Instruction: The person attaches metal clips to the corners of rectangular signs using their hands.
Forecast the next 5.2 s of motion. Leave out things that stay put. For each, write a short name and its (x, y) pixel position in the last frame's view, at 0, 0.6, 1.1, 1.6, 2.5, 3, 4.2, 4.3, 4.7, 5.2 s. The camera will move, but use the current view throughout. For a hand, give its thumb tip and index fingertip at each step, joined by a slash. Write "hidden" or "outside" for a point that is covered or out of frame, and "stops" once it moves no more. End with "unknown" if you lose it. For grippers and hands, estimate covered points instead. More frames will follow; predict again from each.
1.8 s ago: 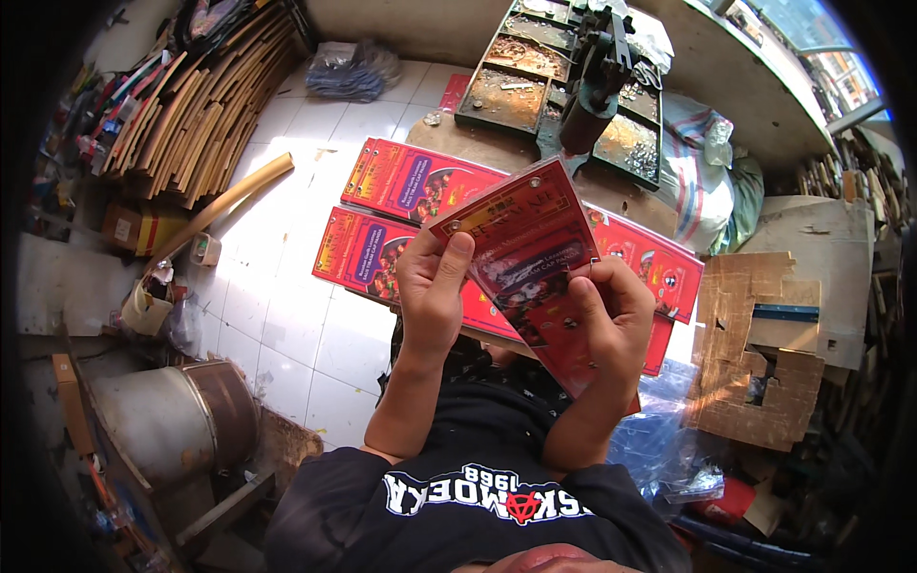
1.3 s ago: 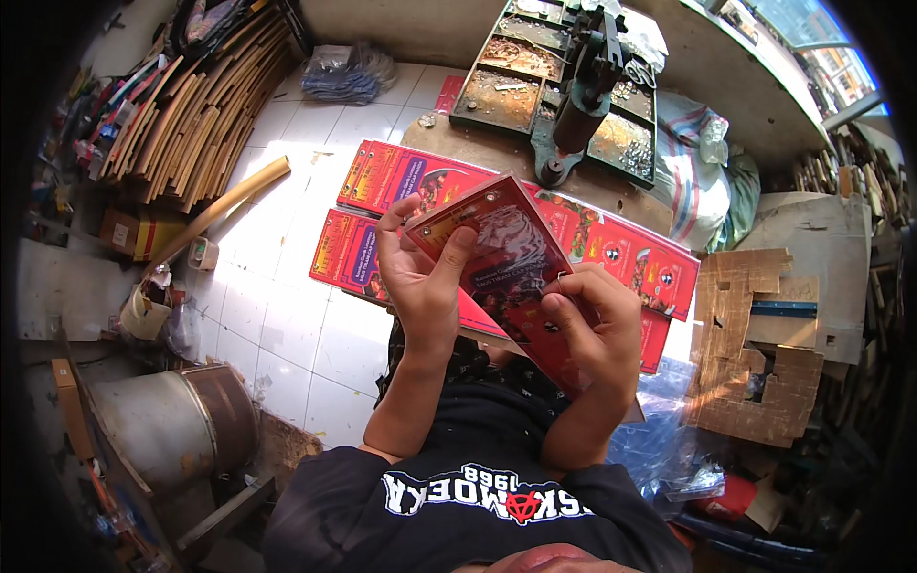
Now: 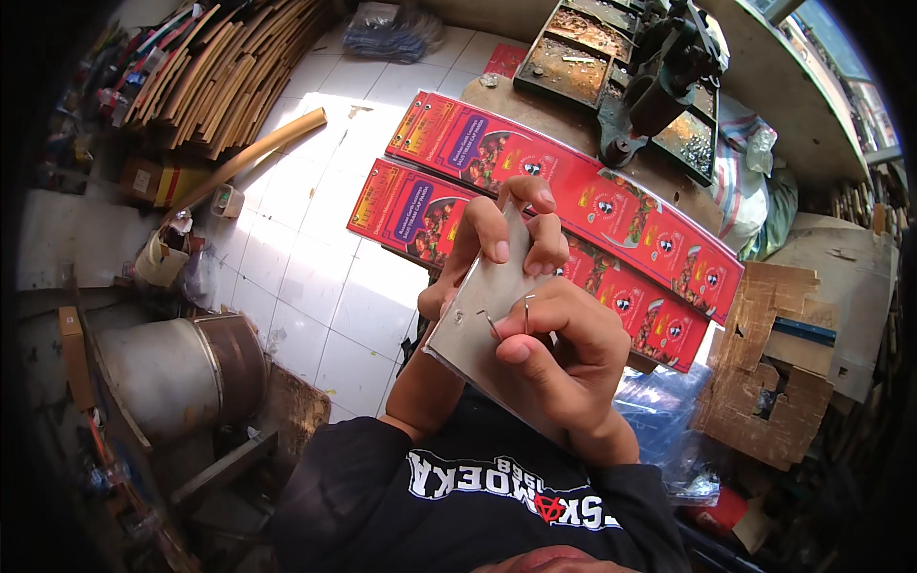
red rectangular sign with grey back: (494, 322) (494, 307) (496, 301) (500, 297) (502, 295) (505, 299) (513, 302) stops
bent metal wire clip: (510, 324) (489, 339) (492, 332) (493, 334) (499, 325) (502, 324) (508, 329) (503, 328) (504, 324) (511, 326)
left hand: (446, 310)/(494, 255) (441, 314)/(500, 258) (453, 301)/(495, 263) (459, 292)/(499, 261) (444, 307)/(506, 255) (446, 303)/(505, 251) (462, 309)/(514, 260) stops
right hand: (497, 348)/(506, 334) (474, 366)/(484, 337) (476, 357)/(487, 328) (477, 354)/(485, 330) (478, 352)/(487, 326) (488, 348)/(496, 332) (491, 354)/(498, 349) (488, 353)/(495, 348) (496, 345)/(495, 339) (493, 350)/(502, 349)

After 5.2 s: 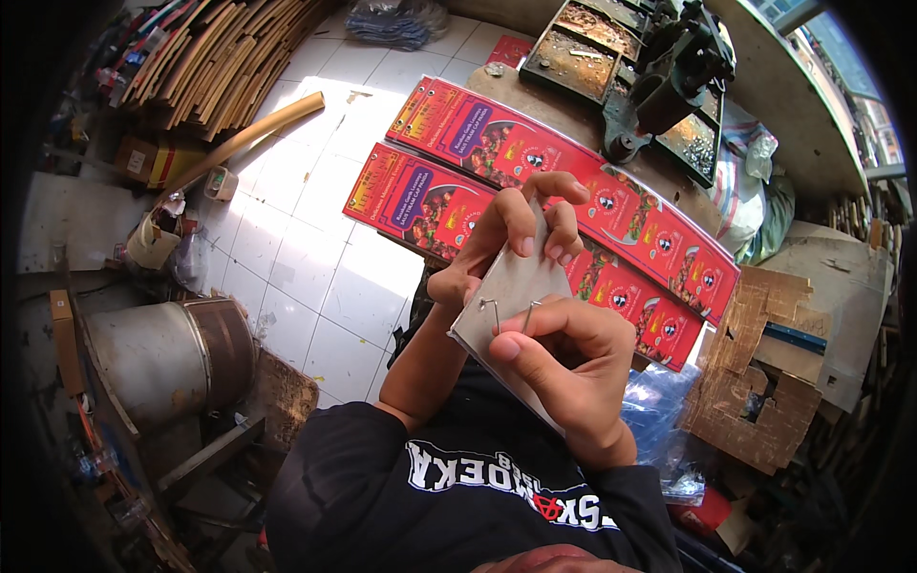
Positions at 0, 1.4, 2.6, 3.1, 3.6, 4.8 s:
red rectangular sign with grey back: (513, 298) (519, 311) (523, 312) (523, 328) (585, 309) (591, 287)
bent metal wire clip: (513, 318) (515, 325) (524, 315) (544, 301) (666, 317) (599, 264)
left hand: (459, 298)/(516, 251) (467, 312)/(523, 262) (474, 307)/(530, 261) (483, 304)/(536, 261) (565, 270)/(558, 225) (553, 260)/(573, 218)
right hand: (494, 342)/(503, 340) (510, 351)/(508, 349) (527, 335)/(518, 337) (562, 307)/(534, 320) (652, 340)/(652, 333) (571, 267)/(588, 259)

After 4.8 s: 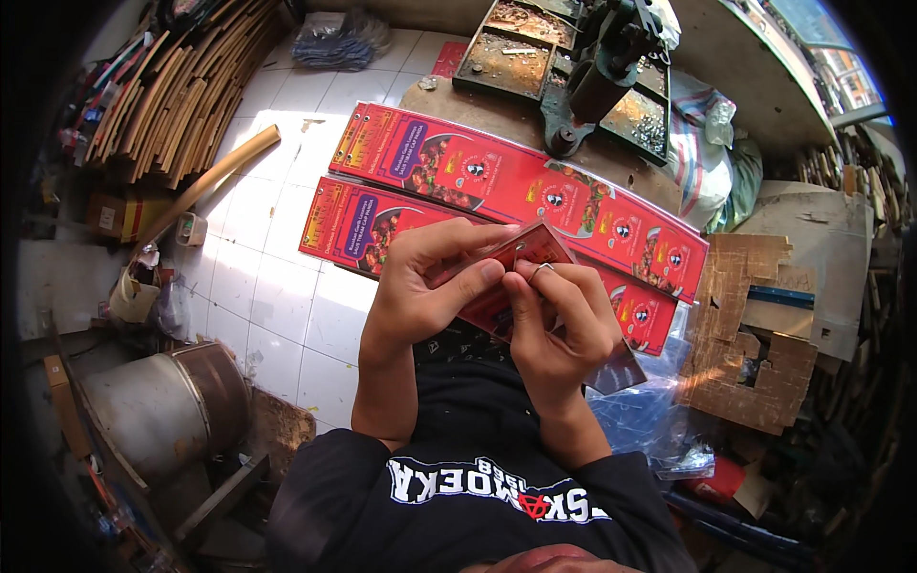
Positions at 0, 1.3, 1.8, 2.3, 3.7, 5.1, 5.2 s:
red rectangular sign with grey back: (537, 294) (515, 354) (449, 352) (492, 337) (550, 297) (541, 290) (540, 291)
bent metal wire clip: (542, 269) (541, 363) (508, 299) (532, 324) (567, 309) (555, 308) (555, 309)
left hand: (495, 272)/(510, 227) (482, 334)/(483, 334) (365, 310)/(370, 320) (409, 295)/(428, 275) (462, 236)/(460, 226) (455, 232)/(456, 221) (455, 233)/(456, 222)
right hand: (514, 276)/(528, 267) (536, 383)/(544, 373) (530, 297)/(519, 304) (539, 335)/(536, 336) (561, 324)/(572, 318) (552, 323)/(564, 318) (552, 324)/(564, 319)

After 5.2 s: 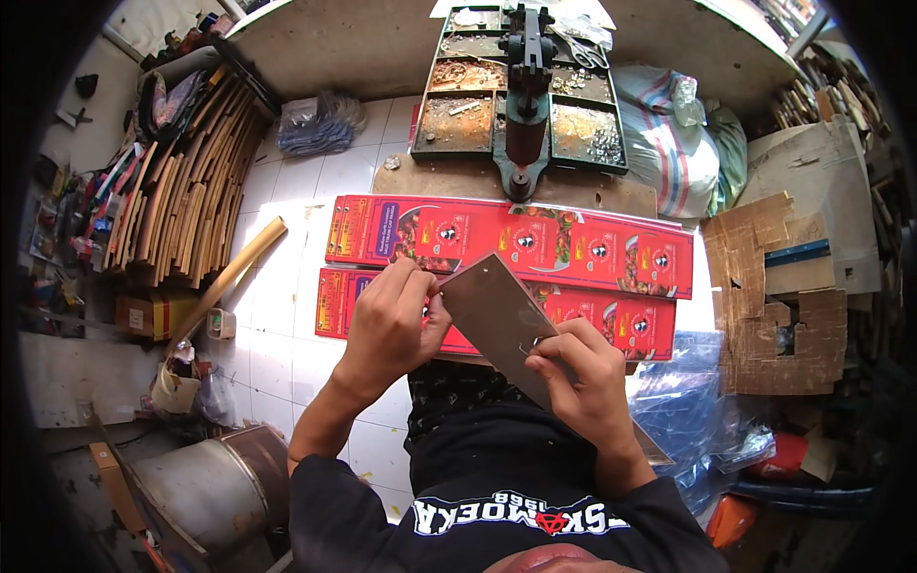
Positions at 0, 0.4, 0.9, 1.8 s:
red rectangular sign with grey back: (516, 332) (518, 330) (549, 324) (551, 325)
bent metal wire clip: (533, 345) (543, 340) (577, 308) (586, 310)
left hand: (433, 298)/(429, 290) (422, 297)/(415, 293) (420, 296)/(425, 271) (447, 298)/(459, 273)
right hand: (533, 360)/(543, 352) (541, 355)/(551, 348) (576, 326)/(582, 323) (582, 323)/(589, 323)

